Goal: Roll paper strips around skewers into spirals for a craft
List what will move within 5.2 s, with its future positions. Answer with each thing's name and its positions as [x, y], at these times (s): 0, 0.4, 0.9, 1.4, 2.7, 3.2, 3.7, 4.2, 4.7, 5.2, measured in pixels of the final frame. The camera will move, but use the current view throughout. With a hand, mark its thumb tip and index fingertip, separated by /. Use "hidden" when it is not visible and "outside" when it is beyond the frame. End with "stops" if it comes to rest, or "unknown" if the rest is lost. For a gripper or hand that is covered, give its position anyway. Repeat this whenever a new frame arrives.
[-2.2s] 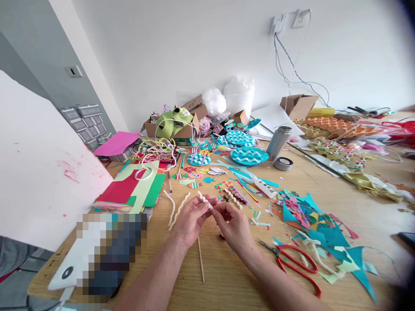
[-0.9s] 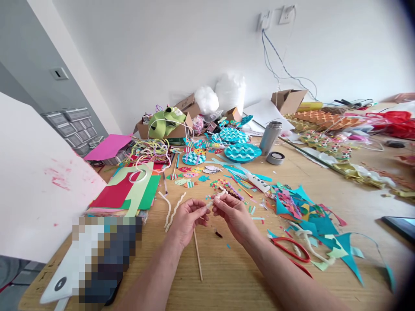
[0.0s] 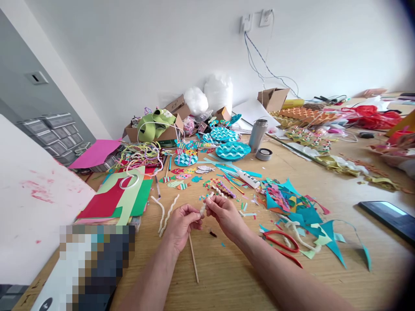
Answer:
coiled white pipe cleaner: [206, 205] [206, 205] [208, 203] [208, 203] [210, 209] [201, 196] [232, 180] [231, 186] [231, 186] [198, 190]
left hand: [202, 215]/[198, 214] [202, 218]/[198, 216] [203, 212]/[202, 212] [206, 216]/[206, 219] [210, 221]/[208, 227] [205, 211]/[205, 216] [206, 212]/[209, 213] [206, 211]/[210, 214] [205, 210]/[209, 214] [195, 202]/[198, 202]
right hand: [207, 199]/[208, 208] [208, 199]/[209, 207] [211, 195]/[211, 203] [209, 197]/[210, 204] [213, 191]/[214, 200] [200, 207]/[201, 213] [239, 186]/[237, 191] [238, 190]/[237, 195] [238, 190]/[236, 195] [209, 194]/[210, 201]

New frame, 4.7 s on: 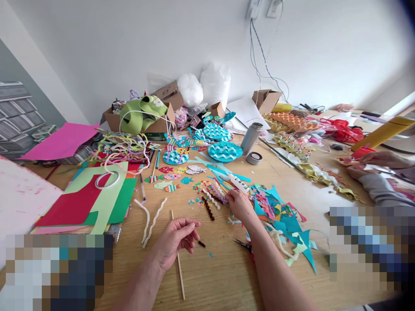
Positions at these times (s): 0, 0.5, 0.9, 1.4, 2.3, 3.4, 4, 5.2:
coiled white pipe cleaner: [222, 191] [190, 199] [166, 208] [168, 210] [171, 210] [190, 219] [194, 218] [218, 191]
left hand: [197, 224]/[200, 226] [187, 214]/[189, 212] [174, 209]/[175, 208] [174, 211]/[176, 213] [179, 212]/[179, 216] [195, 230]/[193, 234] [198, 235]/[196, 240] [147, 202]/[145, 200]
right hand: [228, 195]/[226, 201] [202, 204]/[202, 211] [182, 211]/[182, 218] [181, 220]/[180, 225] [187, 221]/[180, 219] [191, 213]/[189, 221] [196, 207]/[196, 218] [219, 191]/[224, 196]

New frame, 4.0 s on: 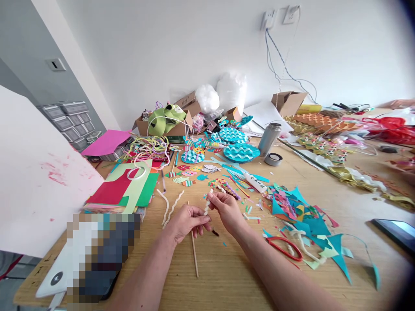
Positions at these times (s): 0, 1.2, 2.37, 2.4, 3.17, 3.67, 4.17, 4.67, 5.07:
coiled white pipe cleaner: [208, 204] [232, 186] hidden hidden hidden hidden hidden hidden hidden
wavy white pipe cleaner: [174, 206] [174, 206] [174, 198] [174, 198] [217, 183] [224, 192] [227, 213] [232, 209] [223, 193]
wooden skewer: [194, 244] [194, 244] [194, 244] [194, 244] [192, 239] [191, 215] [183, 189] [197, 197] [189, 228]
left hand: [212, 218]/[210, 225] [168, 189]/[166, 188] [178, 191]/[176, 194] [178, 191]/[176, 194] [195, 217]/[186, 220] [184, 196]/[184, 203] [168, 188]/[157, 183] [196, 200]/[199, 197] [203, 203]/[204, 191]
right hand: [210, 193]/[210, 204] [234, 186]/[239, 192] [178, 219]/[184, 225] [179, 219]/[185, 224] [209, 189]/[212, 195] [212, 193]/[209, 194] [208, 196]/[208, 198] [211, 195]/[208, 192] [215, 191]/[209, 187]

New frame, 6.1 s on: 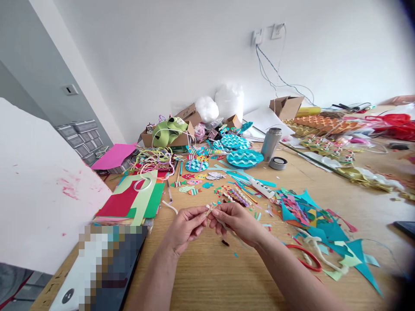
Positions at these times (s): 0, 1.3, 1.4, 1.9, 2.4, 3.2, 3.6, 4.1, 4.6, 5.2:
wavy white pipe cleaner: [219, 219] [224, 225] [224, 224] [228, 228] [229, 228] [227, 231] [227, 232] [227, 232] [228, 235] [221, 231]
left hand: [207, 214]/[213, 209] [208, 212]/[213, 203] [207, 212]/[213, 202] [205, 214]/[215, 203] [210, 213]/[216, 207] [211, 212]/[210, 216] [212, 213]/[211, 218] [212, 212]/[213, 219] [208, 208]/[207, 216] [208, 209]/[208, 217]

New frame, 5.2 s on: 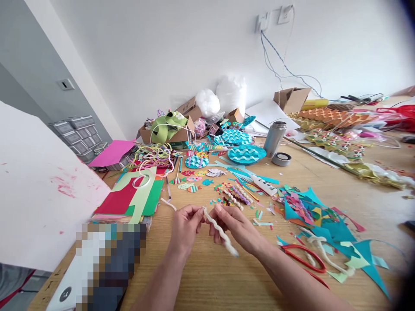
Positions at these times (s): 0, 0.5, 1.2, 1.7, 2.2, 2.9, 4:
wavy white pipe cleaner: [220, 232] [224, 237] [226, 235] [214, 199] [216, 199] [211, 212] [208, 203]
wooden skewer: hidden hidden hidden [185, 243] [189, 241] hidden [194, 241]
left hand: [207, 208]/[207, 216] [210, 210]/[207, 218] [211, 211]/[209, 217] [212, 220]/[214, 228] [218, 225]/[222, 233] [208, 213]/[210, 220] [193, 202]/[194, 198]
right hand: [215, 206]/[210, 225] [214, 217]/[206, 215] [214, 220]/[207, 218] [215, 214]/[216, 221] [218, 218]/[223, 221] [214, 214]/[210, 215] [215, 204]/[209, 215]

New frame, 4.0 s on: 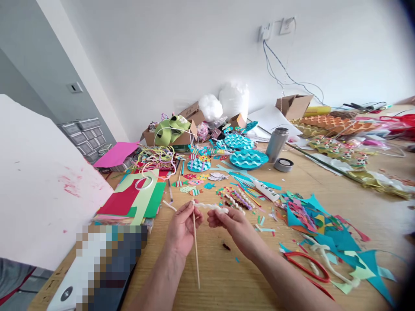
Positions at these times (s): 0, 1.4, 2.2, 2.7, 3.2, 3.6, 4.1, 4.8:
wavy white pipe cleaner: [210, 206] [199, 191] [221, 209] [218, 223] [230, 241] [228, 237] [215, 221] [214, 219]
wooden skewer: [196, 244] [212, 211] [218, 214] [225, 203] [235, 206] [234, 206] [241, 198] [237, 195]
left hand: [195, 205]/[196, 201] [201, 213]/[203, 212] [210, 213]/[209, 222] [199, 205]/[200, 213] [209, 217]/[213, 216] [208, 216]/[212, 216] [211, 214]/[209, 225] [212, 216]/[214, 224]
right hand: [217, 208]/[211, 218] [221, 210]/[219, 211] [218, 214]/[217, 220] [220, 219]/[211, 211] [217, 214]/[215, 221] [213, 215]/[213, 220] stops

